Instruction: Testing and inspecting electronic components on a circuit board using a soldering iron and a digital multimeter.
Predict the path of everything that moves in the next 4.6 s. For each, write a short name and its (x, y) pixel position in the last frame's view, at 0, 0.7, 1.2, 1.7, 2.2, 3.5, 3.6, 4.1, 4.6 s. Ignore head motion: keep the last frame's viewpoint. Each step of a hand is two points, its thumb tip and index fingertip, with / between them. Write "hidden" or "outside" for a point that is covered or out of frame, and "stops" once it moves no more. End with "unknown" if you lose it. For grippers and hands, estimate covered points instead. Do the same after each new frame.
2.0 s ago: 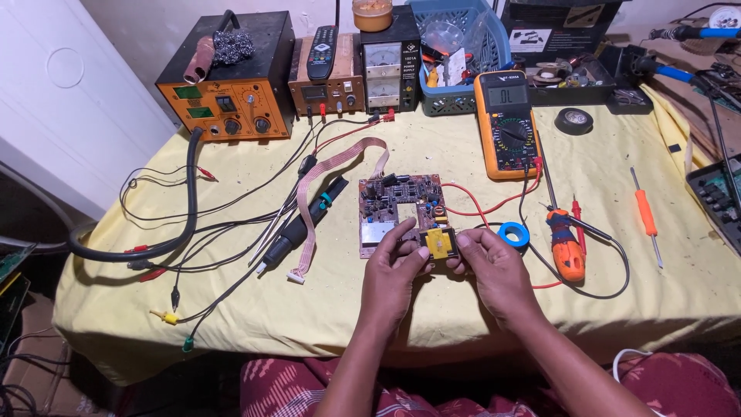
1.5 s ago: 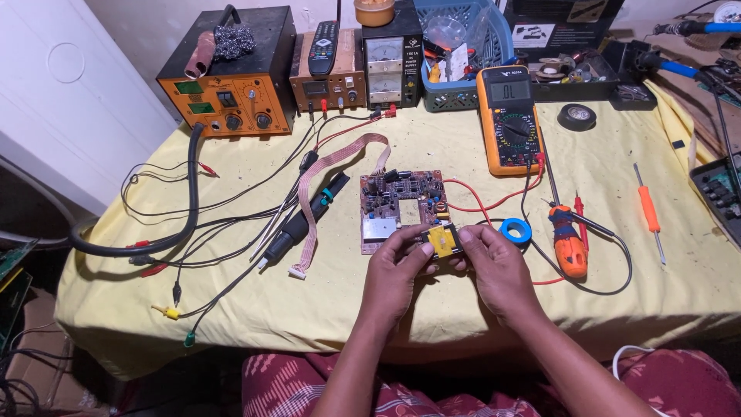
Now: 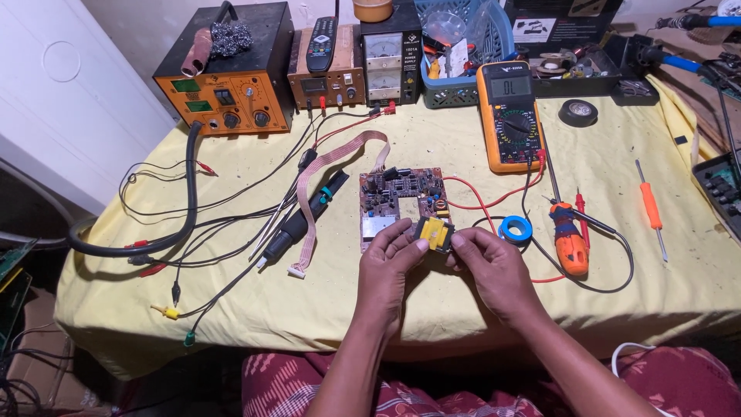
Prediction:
left hand: (429, 242)/(410, 222) (445, 248)/(423, 223) (440, 244)/(423, 217) (420, 241)/(422, 216) (416, 241)/(421, 215) (431, 253)/(428, 215) (430, 254)/(428, 216) (420, 245)/(419, 221) (420, 237)/(403, 225)
right hand: (456, 237)/(447, 245) (449, 242)/(436, 244) (442, 247)/(428, 247) (443, 247)/(429, 248) (443, 247)/(430, 248) (449, 242)/(437, 256) (451, 241)/(436, 255) (439, 247)/(430, 235) (433, 252)/(428, 224)

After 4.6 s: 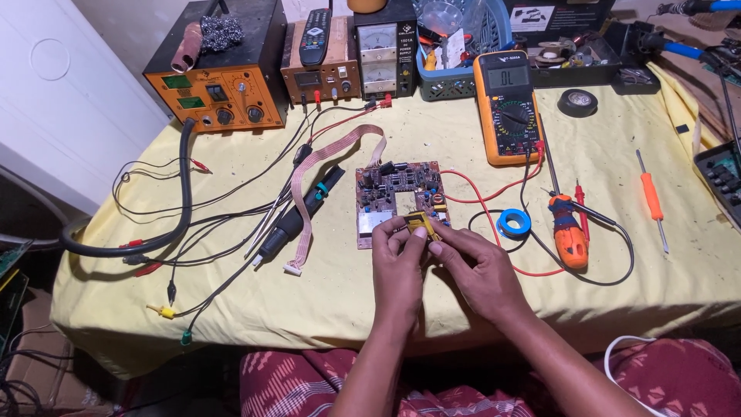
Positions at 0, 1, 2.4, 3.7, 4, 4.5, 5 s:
left hand: (419, 231)/(401, 219) (412, 227)/(417, 215) (421, 251)/(411, 210) (433, 257)/(414, 211) stops
right hand: (431, 246)/(426, 219) (442, 238)/(431, 231) (446, 241)/(435, 224) (446, 242)/(435, 226) (447, 241)/(436, 225) (446, 241)/(436, 224) (445, 248)/(438, 224)

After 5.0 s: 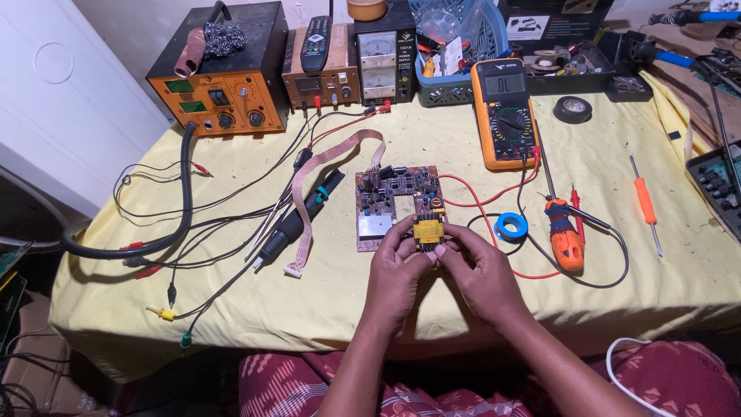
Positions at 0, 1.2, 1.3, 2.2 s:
right hand: (443, 252)/(436, 229) (442, 254)/(436, 231) (442, 254)/(435, 230) (464, 174)/(480, 151)

